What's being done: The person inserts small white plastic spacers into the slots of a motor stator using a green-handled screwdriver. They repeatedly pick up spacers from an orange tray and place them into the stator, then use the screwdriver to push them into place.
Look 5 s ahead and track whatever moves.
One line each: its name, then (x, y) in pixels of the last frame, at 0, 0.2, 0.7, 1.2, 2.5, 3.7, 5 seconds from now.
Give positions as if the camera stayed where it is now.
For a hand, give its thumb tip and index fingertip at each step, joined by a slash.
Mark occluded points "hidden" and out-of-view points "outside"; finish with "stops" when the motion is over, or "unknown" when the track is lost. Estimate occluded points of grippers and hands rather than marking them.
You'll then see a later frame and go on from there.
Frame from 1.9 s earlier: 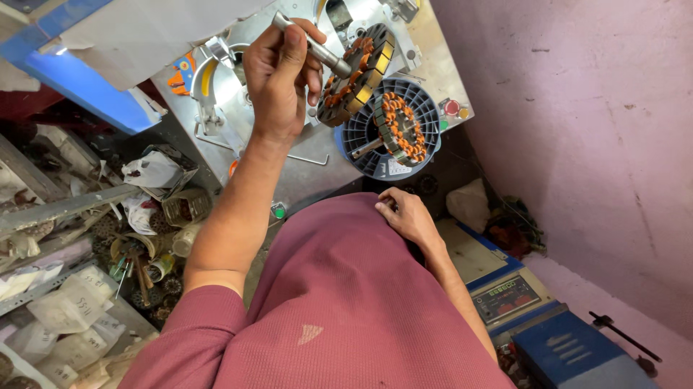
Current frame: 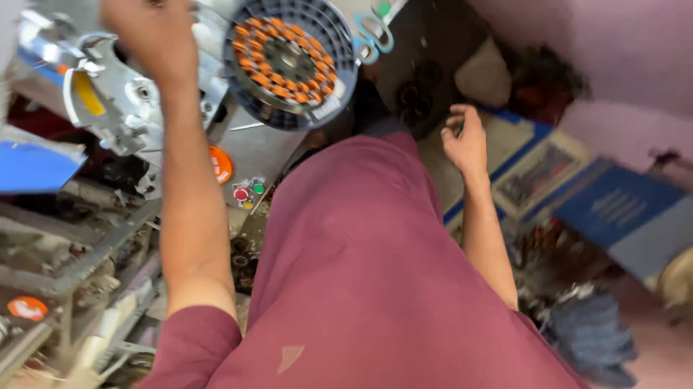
unwound stator with white spacers: hidden (430, 59) (430, 59) outside (285, 183) (231, 45) (243, 33)
green-handled screwdriver: (456, 128) (496, 121) hidden hidden hidden hidden hidden
left hand: outside (245, 81)/(224, 76) (318, 128)/(315, 128) (307, 207)/(304, 209) (286, 139)/(294, 107) (263, 43)/(250, 40) (253, 34)/(247, 36)
right hand: (448, 129)/(455, 109) (482, 119)/(490, 103) (408, 95)/(410, 92) outside (345, 123)/(345, 129) (272, 62)/(261, 37) (264, 27)/(265, 5)

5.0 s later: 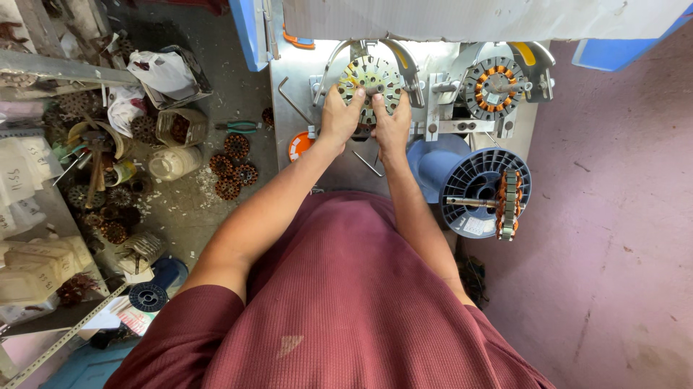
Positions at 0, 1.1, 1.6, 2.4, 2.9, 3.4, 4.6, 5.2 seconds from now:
green-handled screwdriver: hidden hidden (391, 172) (393, 162) (399, 158) hidden (378, 172) (377, 181)
small steel hex key: (366, 163) (373, 152) (389, 141) (390, 143) (394, 140) (391, 139) (381, 136) (376, 145)
left hand: (362, 90)/(353, 85) (358, 135)/(357, 129) (369, 112)/(369, 106) stops
right hand: (376, 95)/(387, 84) (372, 158)/(376, 159) (380, 148)/(384, 141) (378, 146)/(382, 139) (387, 141)/(389, 130) (395, 130)/(388, 137) (392, 133)/(377, 144) (378, 140)/(372, 148)

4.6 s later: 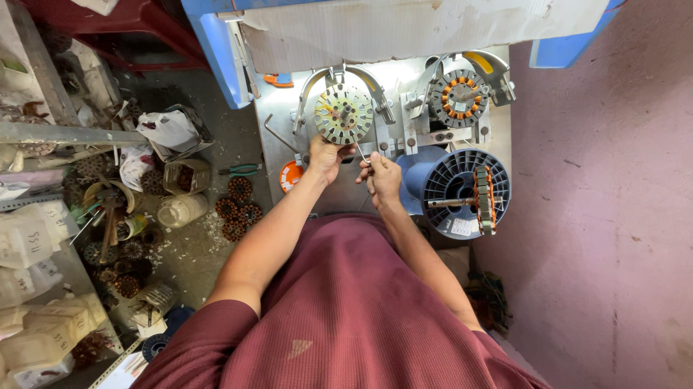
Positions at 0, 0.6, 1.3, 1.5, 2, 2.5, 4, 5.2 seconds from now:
green-handled screwdriver: (368, 190) (368, 199) (370, 196) (371, 196) (375, 187) (379, 177) (368, 156) hidden
small steel hex key: (361, 152) (358, 161) (360, 159) (359, 157) (358, 155) (360, 165) hidden (356, 176)
left hand: (349, 137)/(348, 132) (348, 135)/(348, 133) (343, 134)/(349, 130) (344, 133)/(347, 127) (342, 132)/(347, 128) (356, 146)/(320, 120) (346, 165)/(312, 129) (369, 142)/(344, 101)
right hand: (375, 153)/(364, 165) (364, 160)/(359, 168) (362, 156)/(361, 162) (361, 156)/(358, 165) (360, 156)/(358, 165) (367, 171)/(368, 175) (355, 153)/(367, 134) (347, 119)/(350, 105)

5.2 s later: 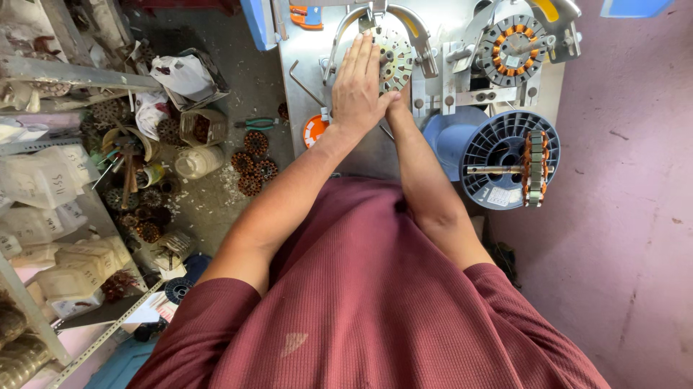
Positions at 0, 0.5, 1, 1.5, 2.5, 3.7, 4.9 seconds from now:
unwound stator with white spacers: (382, 61) (384, 59) (383, 58) (377, 69) (364, 39) stops
left hand: (401, 94)/(377, 42) (400, 94)/(376, 41) (400, 93)/(375, 40) (390, 104)/(368, 52) (324, 172)/(310, 157) (339, 156)/(324, 146) (326, 173)/(312, 156)
right hand: (376, 65)/(380, 48) (377, 65)/(381, 48) (377, 63)/(381, 47) (374, 92)/(384, 74) (365, 124)/(371, 113) (377, 101)/(388, 85) (383, 145)/(391, 133)

